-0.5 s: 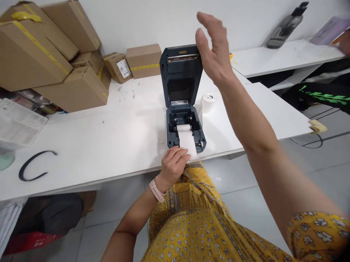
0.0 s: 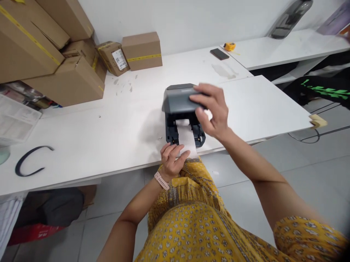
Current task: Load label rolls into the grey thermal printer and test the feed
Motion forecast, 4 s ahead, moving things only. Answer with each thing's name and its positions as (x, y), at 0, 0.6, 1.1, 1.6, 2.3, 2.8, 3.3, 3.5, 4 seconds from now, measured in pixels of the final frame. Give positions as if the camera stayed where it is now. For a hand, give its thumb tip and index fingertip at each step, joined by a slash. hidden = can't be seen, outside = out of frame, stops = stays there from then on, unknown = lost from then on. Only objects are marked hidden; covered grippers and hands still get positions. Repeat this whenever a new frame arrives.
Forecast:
grey thermal printer: (184, 113) (184, 120) (184, 121) (184, 121) (184, 120) (185, 120) (185, 106) (184, 98) (181, 94)
left hand: (185, 153)/(190, 153) (188, 155)/(183, 139) (186, 153)/(184, 138) (188, 147)/(188, 161) (179, 150)/(177, 168) (170, 147)/(163, 131) (159, 128)/(155, 115) (164, 117)/(161, 111) (172, 120)/(165, 109)
right hand: (199, 110)/(189, 99) (199, 150)/(190, 135) (199, 149)/(189, 137) (205, 151)/(194, 135) (194, 136)/(184, 127) (198, 137)/(190, 126) unknown

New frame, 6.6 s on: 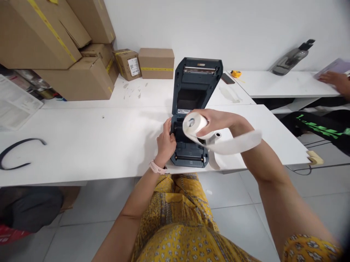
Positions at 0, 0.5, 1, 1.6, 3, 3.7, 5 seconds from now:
grey thermal printer: (191, 111) (191, 111) (191, 113) (191, 118) (193, 134) (190, 138) (191, 137)
large white label roll: (195, 126) (187, 133) (187, 132) (187, 132) hidden hidden hidden
left hand: (173, 135)/(173, 118) (171, 136)/(172, 118) (171, 135)/(173, 120) (192, 176)/(190, 159) (186, 176)/(193, 176) (185, 170)/(180, 152) (184, 168)/(184, 152)
right hand: (198, 135)/(191, 122) (181, 142)/(177, 131) (201, 72)/(196, 71) (215, 91)/(200, 82) (201, 162)/(192, 148) (185, 176)/(189, 154) (189, 170)/(191, 158)

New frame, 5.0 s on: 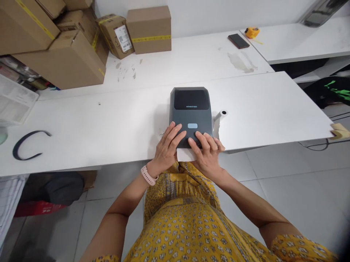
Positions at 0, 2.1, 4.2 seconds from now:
grey thermal printer: (191, 118) (190, 118) (191, 90)
left hand: (184, 151)/(183, 134) (172, 146)/(166, 129) (171, 141)/(169, 132)

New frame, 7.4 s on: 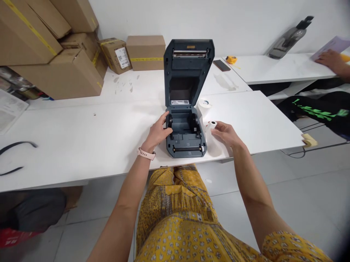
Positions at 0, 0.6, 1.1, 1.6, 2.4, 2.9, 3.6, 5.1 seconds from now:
grey thermal printer: (186, 102) (186, 102) (186, 102) (186, 102) (184, 103) (187, 128) stops
small narrow paper roll: (211, 128) (182, 135) (186, 135) (183, 136) (185, 135) hidden hidden hidden
left hand: (169, 131)/(170, 112) (172, 130)/(170, 112) (173, 134)/(176, 118) (188, 154)/(193, 155) (190, 163)/(196, 163) (187, 165)/(191, 164) (186, 165)/(189, 164) (191, 158)/(191, 169)
right hand: (212, 130)/(210, 125) (182, 132)/(179, 128) (180, 132)/(181, 131) (181, 132)/(179, 130) (203, 30)/(190, 44) (204, 157)/(190, 140) (202, 154)/(189, 144) (199, 151)/(189, 136)

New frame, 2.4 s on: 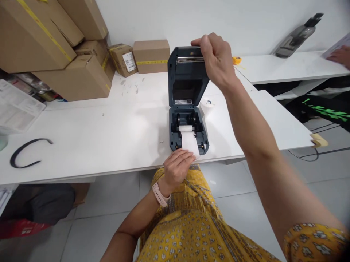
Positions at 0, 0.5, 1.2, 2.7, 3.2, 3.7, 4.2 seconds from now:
grey thermal printer: (187, 102) (189, 126) (188, 126) (189, 127) (188, 127) (191, 120) (188, 104)
left hand: (192, 159)/(198, 159) (190, 161)/(194, 161) (188, 161)/(191, 161) (193, 154)/(193, 164) (191, 156)/(191, 168) (169, 140)/(169, 130) (173, 133)/(168, 126)
right hand: (203, 33)/(192, 46) (206, 153)/(192, 137) (204, 150)/(191, 141) (201, 147)/(192, 133) (196, 142)/(190, 134) (217, 139)/(224, 114) (207, 61)/(225, 22)

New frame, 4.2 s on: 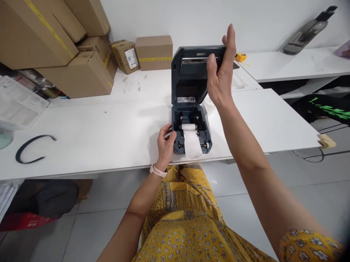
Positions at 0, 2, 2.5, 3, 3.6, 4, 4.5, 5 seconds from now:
grey thermal printer: (191, 102) (192, 99) (192, 99) (192, 99) (192, 99) (190, 99) (191, 124) (190, 127)
small narrow paper roll: (189, 127) (218, 125) stops
large white label roll: (212, 104) (212, 104) (211, 105) (210, 101) (187, 121) (187, 122) hidden hidden
right hand: (213, 57)/(234, 15) (217, 126)/(216, 121) (208, 112)/(210, 100) (208, 108)/(201, 102) (181, 124)/(179, 116) (214, 19)/(206, 24) (208, 140)/(194, 129) (207, 148)/(196, 132)

